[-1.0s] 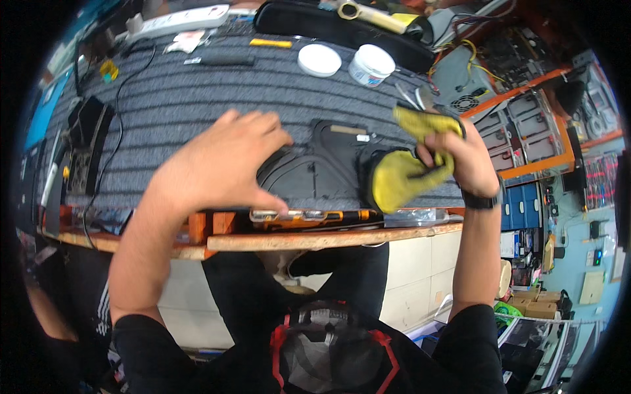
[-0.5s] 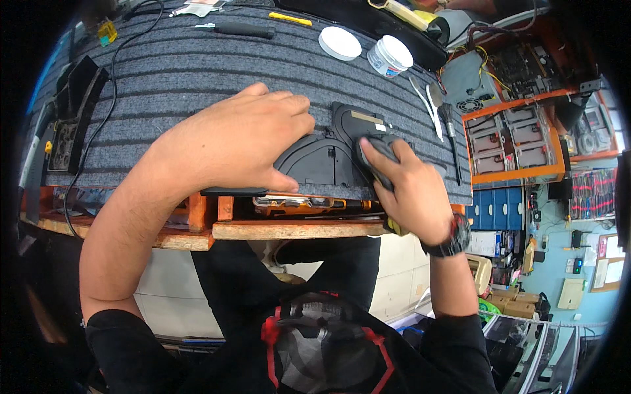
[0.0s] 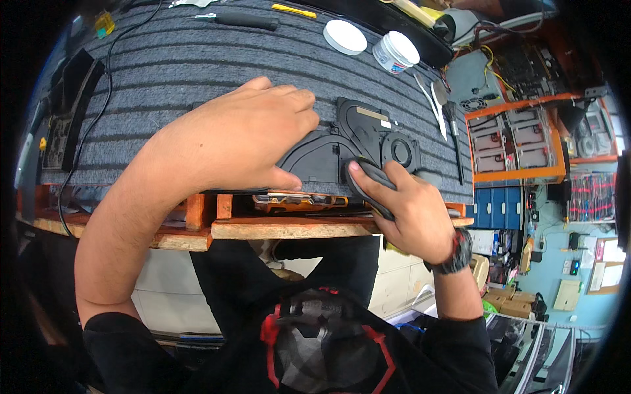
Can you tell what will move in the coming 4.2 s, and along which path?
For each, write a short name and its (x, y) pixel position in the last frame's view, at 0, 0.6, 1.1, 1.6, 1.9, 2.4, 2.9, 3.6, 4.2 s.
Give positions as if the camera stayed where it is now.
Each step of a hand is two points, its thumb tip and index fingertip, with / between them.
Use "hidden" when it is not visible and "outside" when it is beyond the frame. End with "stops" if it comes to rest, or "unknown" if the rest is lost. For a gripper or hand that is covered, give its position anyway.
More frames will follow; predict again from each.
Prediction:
yellow and grey microfiber cloth: (375, 192) (369, 151) (381, 157) (398, 190) (397, 188) (397, 187) (388, 183) (367, 144) (410, 167)
right hand: (380, 200)/(358, 158) (374, 174)/(351, 131) (387, 179)/(364, 139) (399, 175)/(374, 150) (400, 169)/(383, 156) (399, 163)/(397, 168) (389, 183)/(377, 146) (367, 138)/(353, 100) (399, 115)/(387, 81)

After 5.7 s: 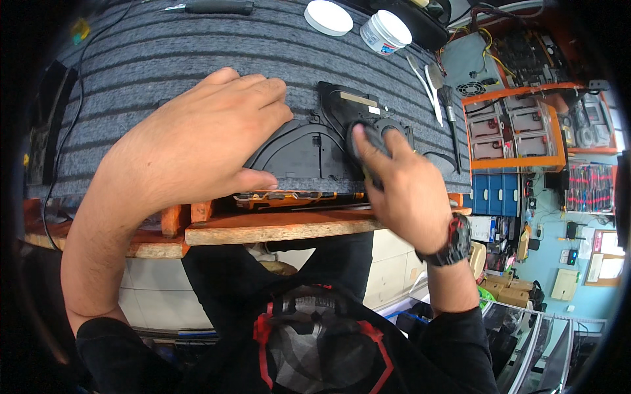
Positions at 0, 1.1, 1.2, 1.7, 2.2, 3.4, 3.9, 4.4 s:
yellow and grey microfiber cloth: (371, 163) (355, 193) (353, 167) (376, 178) (365, 192) (385, 188) (366, 140) (385, 198)
right hand: (377, 182)/(365, 133) (365, 218)/(338, 165) (368, 189)/(336, 133) (378, 199)/(362, 148) (367, 217)/(350, 160) (383, 209)/(374, 157) (368, 162)/(361, 113) (384, 220)/(375, 167)

